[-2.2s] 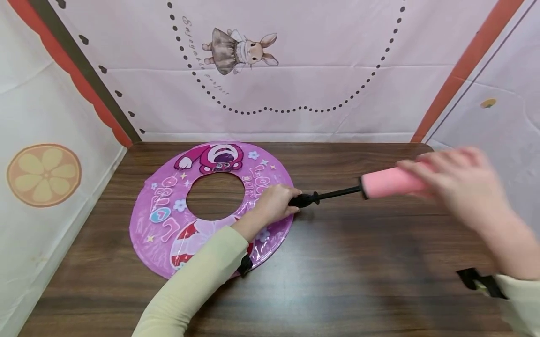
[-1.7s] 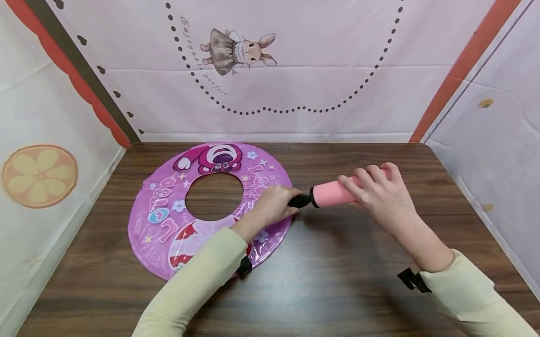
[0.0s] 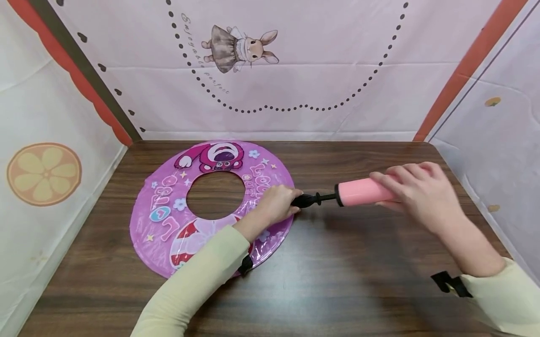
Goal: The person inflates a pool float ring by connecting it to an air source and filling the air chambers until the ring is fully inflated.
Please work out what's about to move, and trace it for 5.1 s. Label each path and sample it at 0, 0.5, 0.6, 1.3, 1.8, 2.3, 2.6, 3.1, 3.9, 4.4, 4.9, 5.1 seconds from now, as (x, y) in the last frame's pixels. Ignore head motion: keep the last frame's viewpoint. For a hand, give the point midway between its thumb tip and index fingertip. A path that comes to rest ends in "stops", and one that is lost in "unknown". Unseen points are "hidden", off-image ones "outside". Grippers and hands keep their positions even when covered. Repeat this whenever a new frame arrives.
pink hand air pump: (365, 191) (362, 193) (353, 191) (393, 184) (352, 191) (348, 192) (386, 184) (345, 187) (383, 189) (348, 196) (369, 189) (388, 184)
right hand: (375, 187) (370, 189) (357, 189) (412, 180) (357, 189) (350, 190) (402, 181) (348, 182) (397, 185) (349, 193) (380, 186) (402, 183)

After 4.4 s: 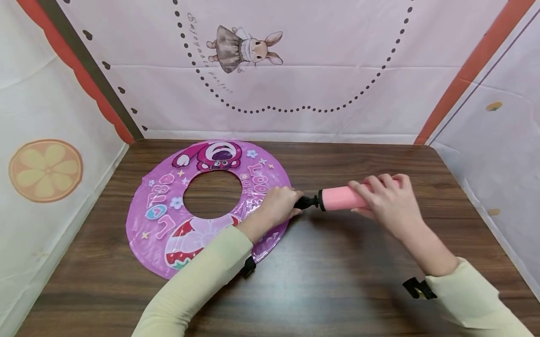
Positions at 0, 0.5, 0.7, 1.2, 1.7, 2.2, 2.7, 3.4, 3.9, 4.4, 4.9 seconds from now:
pink hand air pump: (349, 198) (370, 191) (390, 186) (343, 191) (374, 188) (362, 192) (346, 194) (362, 191) (349, 190) (404, 187) (350, 191)
left hand: (297, 207) (296, 202) (295, 201) (295, 201) (297, 199) (296, 198) (295, 199) (298, 196) stops
right hand: (351, 194) (382, 187) (404, 184) (344, 188) (387, 183) (368, 187) (349, 189) (369, 186) (353, 187) (423, 183) (352, 187)

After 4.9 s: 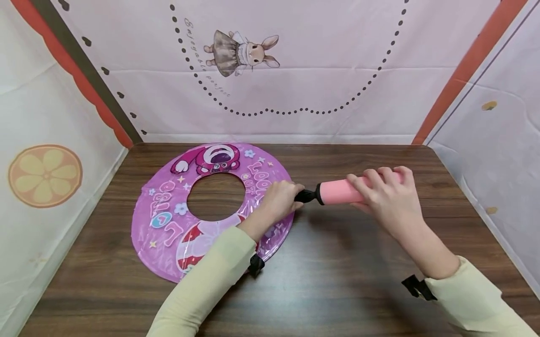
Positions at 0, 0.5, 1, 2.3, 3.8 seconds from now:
pink hand air pump: (349, 190) (374, 186) (362, 191) (357, 193) (350, 192)
right hand: (351, 186) (387, 179) (370, 187) (358, 191) (353, 190)

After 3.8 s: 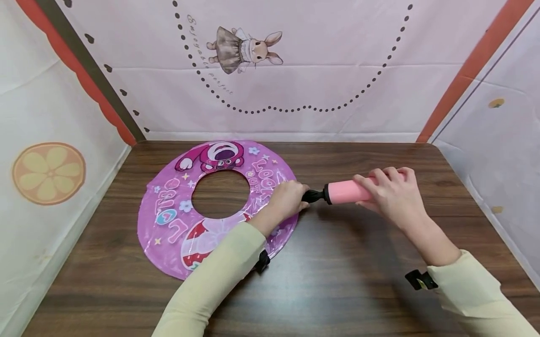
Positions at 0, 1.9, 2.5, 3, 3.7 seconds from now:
pink hand air pump: (354, 190) (378, 191) (354, 190) (394, 183) (354, 190)
right hand: (357, 189) (389, 188) (356, 189) unknown

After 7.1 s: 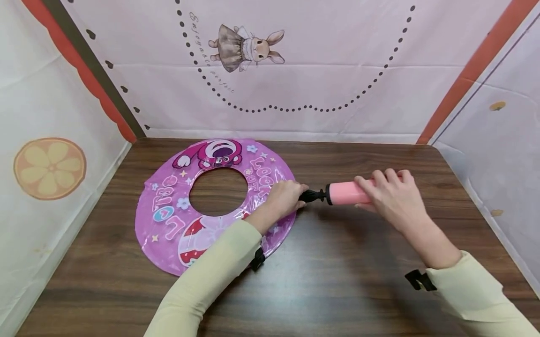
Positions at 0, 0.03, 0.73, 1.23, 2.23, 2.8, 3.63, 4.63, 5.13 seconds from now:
pink hand air pump: (354, 193) (352, 193) (373, 191) (364, 184) (401, 183) (352, 189) (390, 185) (372, 188) (364, 187)
right hand: (355, 189) (354, 190) (390, 188) (378, 180) (426, 182) (359, 188) (402, 185) (390, 185) (373, 186)

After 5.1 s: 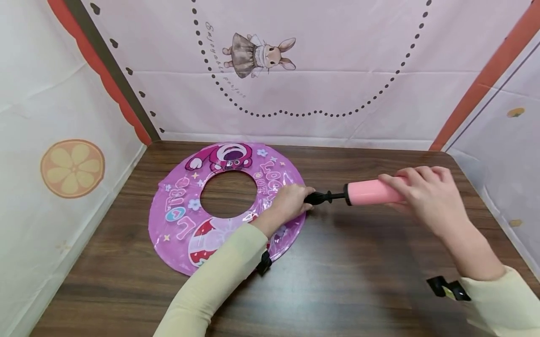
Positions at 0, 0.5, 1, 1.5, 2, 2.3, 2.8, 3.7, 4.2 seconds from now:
pink hand air pump: (374, 192) (358, 195) (402, 187) (360, 193) (374, 191) (404, 185) (357, 192) (387, 189) (360, 189)
right hand: (382, 191) (364, 195) (422, 185) (365, 191) (386, 188) (424, 181) (361, 189) (404, 184) (365, 187)

